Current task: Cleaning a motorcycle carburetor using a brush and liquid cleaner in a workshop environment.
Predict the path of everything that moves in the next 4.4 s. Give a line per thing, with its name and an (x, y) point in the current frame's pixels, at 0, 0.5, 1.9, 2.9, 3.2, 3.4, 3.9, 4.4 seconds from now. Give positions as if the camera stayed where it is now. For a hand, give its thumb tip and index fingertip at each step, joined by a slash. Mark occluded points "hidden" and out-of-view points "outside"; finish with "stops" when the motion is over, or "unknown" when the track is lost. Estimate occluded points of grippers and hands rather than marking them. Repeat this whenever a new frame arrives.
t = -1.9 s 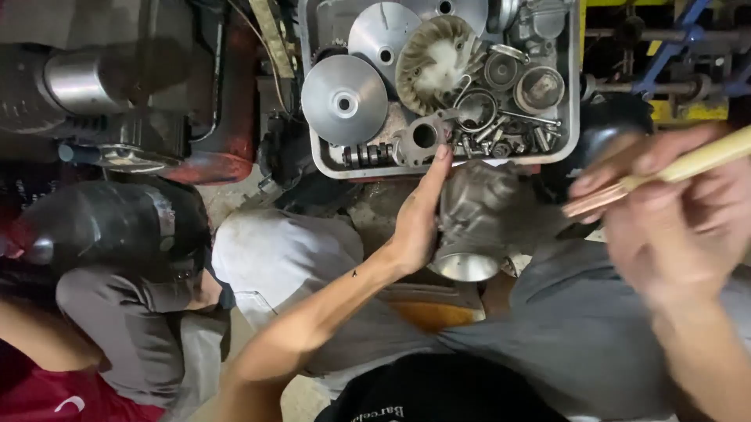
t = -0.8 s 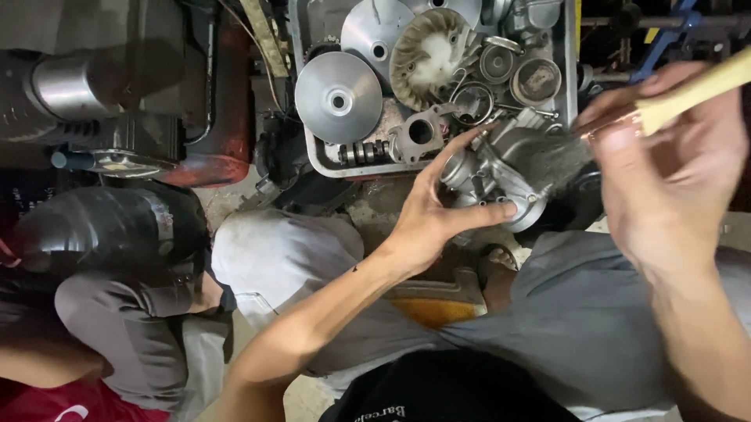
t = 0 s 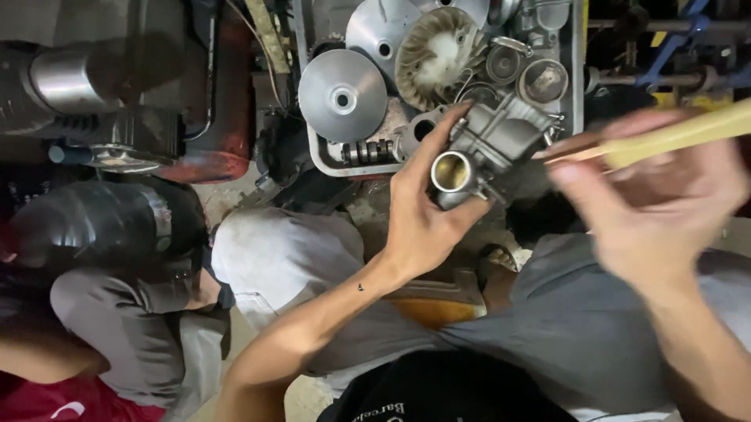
silver metal carburetor: (493, 150) (520, 177) (501, 174) (502, 167) (491, 159) (497, 163) (482, 174) (486, 185)
paintbrush with red-tipped wooden handle: (634, 148) (700, 121) (619, 172) (586, 284) (643, 161) (699, 119) (649, 117) (670, 114)
left hand: (490, 203)/(465, 107) (505, 210)/(510, 135) (460, 201)/(492, 139) (473, 181)/(489, 136) (451, 178)/(472, 126) (481, 201)/(468, 122) (458, 195)/(464, 163) (467, 175)/(497, 174)
right hand: (561, 166)/(618, 130) (659, 125)/(710, 80) (539, 196)/(584, 164) (492, 257)/(540, 254) (574, 138)/(591, 150) (677, 125)/(708, 99) (586, 161)/(609, 113) (615, 144)/(650, 98)

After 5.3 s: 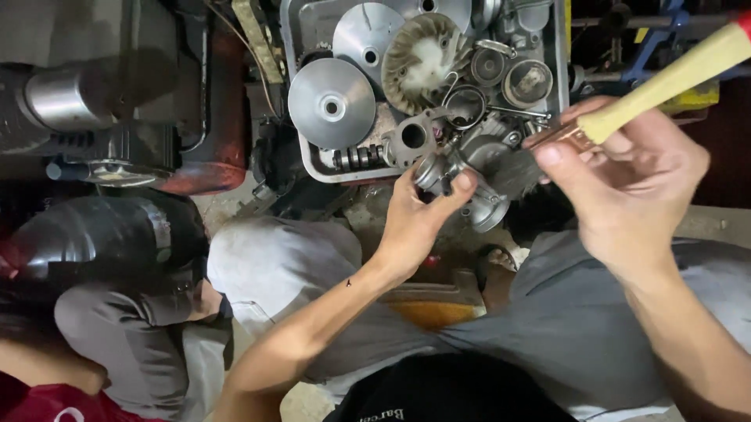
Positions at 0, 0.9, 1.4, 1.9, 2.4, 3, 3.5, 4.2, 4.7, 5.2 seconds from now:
silver metal carburetor: (475, 173) (466, 161) (463, 163) (455, 171) (450, 159) (453, 154) (447, 155) (453, 156) (461, 163) (451, 160)
paintbrush with red-tipped wooden handle: (622, 113) (609, 103) (628, 107) (607, 169) (569, 244) (569, 254) (567, 243) (571, 247) (587, 210) (670, 129)
left hand: (469, 181)/(468, 172) (466, 180)/(447, 148) (421, 143)/(443, 136) (408, 130)/(478, 148) (401, 131)/(454, 119) (407, 127)/(463, 132) (397, 132)/(442, 119) (404, 129)/(456, 131) (413, 131)/(470, 141) (398, 126)/(466, 119)
right hand: (541, 150)/(568, 108) (518, 162)/(534, 122) (553, 141)/(570, 107) (519, 179)/(555, 154) (481, 216)/(486, 209) (482, 191)/(488, 199) (472, 232)/(474, 211) (470, 216)/(474, 215) (512, 198)/(514, 181) (648, 144)/(671, 103)

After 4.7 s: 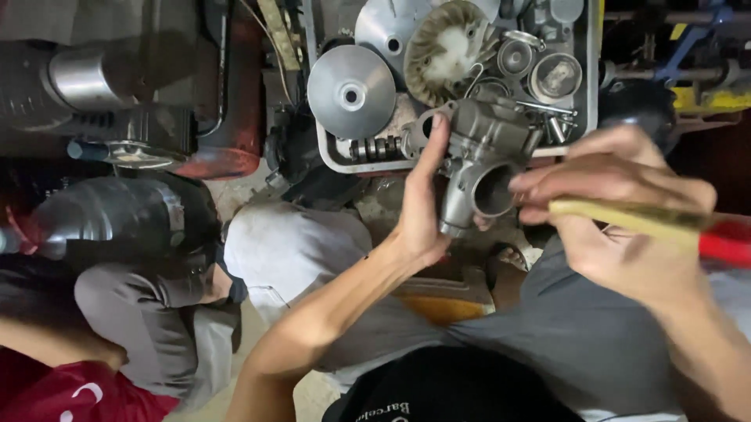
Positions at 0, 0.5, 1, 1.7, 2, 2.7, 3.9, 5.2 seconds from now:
silver metal carburetor: (485, 158) (475, 155) (449, 146) (453, 136) (483, 148) (506, 173) (497, 176) (491, 183)
paintbrush with red-tipped wooden handle: (616, 213) (713, 134) (614, 168) (622, 189) (677, 144) (646, 128) (671, 104) (669, 120)
left hand: (438, 122)/(496, 136) (423, 117)/(493, 114) (423, 157)/(466, 148) (393, 125)/(449, 104) (448, 128)/(471, 108) (479, 168)/(486, 133) (490, 181)/(475, 146) (480, 190)/(474, 143)
right hand: (536, 197)/(540, 180) (687, 149)/(715, 106) (530, 181)/(560, 160) (578, 173)/(594, 155) (672, 156)/(683, 123) (578, 147)/(609, 114) (616, 119)/(637, 99) (603, 144)/(620, 120)

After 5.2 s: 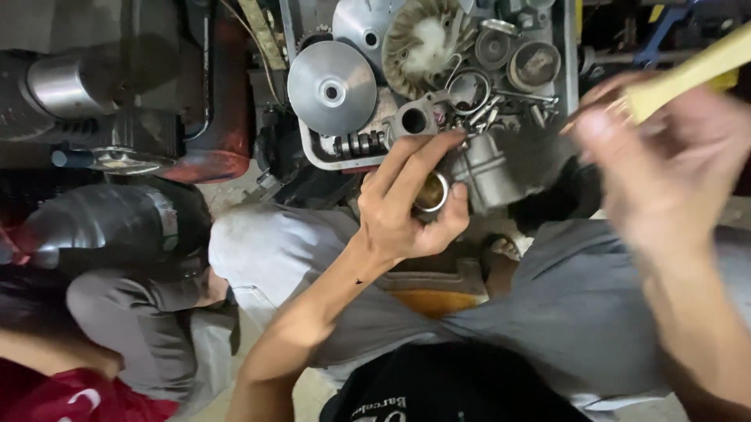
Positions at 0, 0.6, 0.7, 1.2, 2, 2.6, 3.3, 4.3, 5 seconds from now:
silver metal carburetor: (473, 173) (467, 156) (458, 145) (477, 167) (471, 190) (484, 172) (468, 175) (426, 163) (421, 103)
paintbrush with red-tipped wooden handle: (651, 98) (607, 139) (635, 110) (640, 118) (647, 123) (699, 75) (598, 177) (659, 119) (596, 23)
left hand: (463, 181)/(453, 134) (451, 168)/(436, 121) (450, 156)/(429, 108) (437, 154)/(450, 127) (435, 154)/(458, 163) (381, 124)/(496, 141) (441, 142)/(471, 145) (373, 117)/(459, 92) (332, 59)/(432, 50)
right hand: (586, 127)/(602, 102) (522, 176)/(541, 141) (563, 134)/(576, 121) (573, 137)/(583, 116) (584, 142)/(600, 117) (663, 81)/(679, 54) (521, 209)/(525, 197) (607, 143)/(606, 110) (524, 50)/(529, 36)

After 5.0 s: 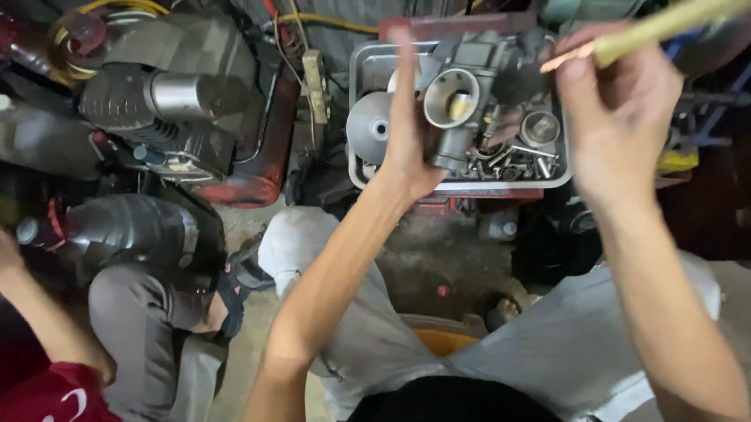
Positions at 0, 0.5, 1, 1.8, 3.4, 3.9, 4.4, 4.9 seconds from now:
silver metal carburetor: (467, 100) (455, 88) (433, 98) (434, 108) (466, 115) (478, 107) (482, 108) (490, 121)
paintbrush with red-tipped wooden handle: (622, 41) (502, 204) (514, 206) (495, 225) (629, 82) (601, 109) (632, 15) (629, 44)
left hand: (401, 52)/(480, 59) (412, 65)/(436, 49) (389, 80)/(428, 72) (397, 99)/(421, 86) (436, 97)/(471, 94) (442, 90)/(459, 82) (483, 141)/(466, 69) (514, 143)/(476, 75)
right hand: (562, 59)/(568, 48) (443, 188)/(444, 184) (447, 172)/(450, 173) (435, 194)/(436, 183) (566, 83)/(584, 73) (526, 112)/(531, 93) (553, 56)/(568, 37) (565, 76)/(571, 65)

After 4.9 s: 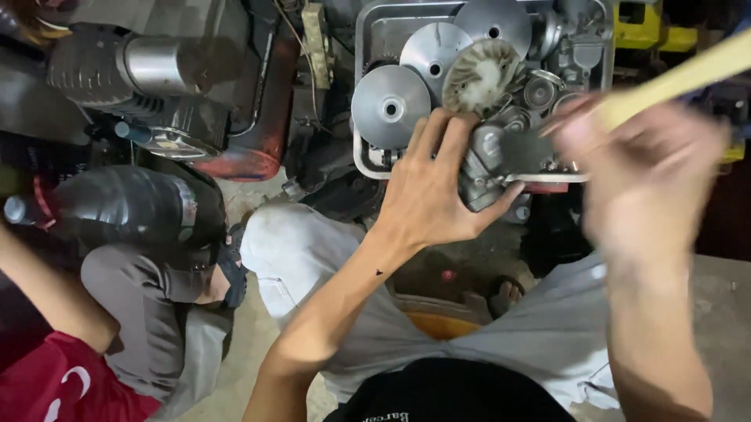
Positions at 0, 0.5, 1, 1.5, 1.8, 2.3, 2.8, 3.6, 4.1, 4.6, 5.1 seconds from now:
silver metal carburetor: (487, 162) (484, 168) (483, 164) (480, 174) (474, 163) (441, 139) (415, 113) (414, 99) (420, 107) (438, 111) (429, 111)
paintbrush with red-tipped wooden handle: (634, 102) (621, 122) (646, 115) (608, 135) (643, 111) (622, 129) (453, 238) (488, 251) (553, 274) (580, 156) (569, 158)
red-capped plastic bottle of green cleaner: (447, 278) (447, 278) (447, 278) (447, 278) (447, 278) (447, 278) (447, 278) (428, 259) (488, 278) (548, 122) (534, 121)
left hand: (511, 185)/(474, 115) (508, 180)/(469, 127) (499, 176)/(469, 125) (499, 182)/(468, 129) (500, 186)/(460, 130) (422, 119)/(452, 115) (359, 90)/(438, 71) (343, 87)/(440, 72) (381, 87)/(437, 86) (404, 90)/(439, 86) (391, 93)/(420, 83)
right hand: (566, 127)/(572, 116) (549, 134)/(566, 110) (587, 129)/(606, 108) (538, 138)/(548, 120) (571, 128)/(583, 107) (565, 148)/(577, 138) (445, 244)/(464, 251) (442, 232)/(439, 242) (554, 256)/(523, 210) (612, 109)/(568, 90) (602, 112)/(571, 85)

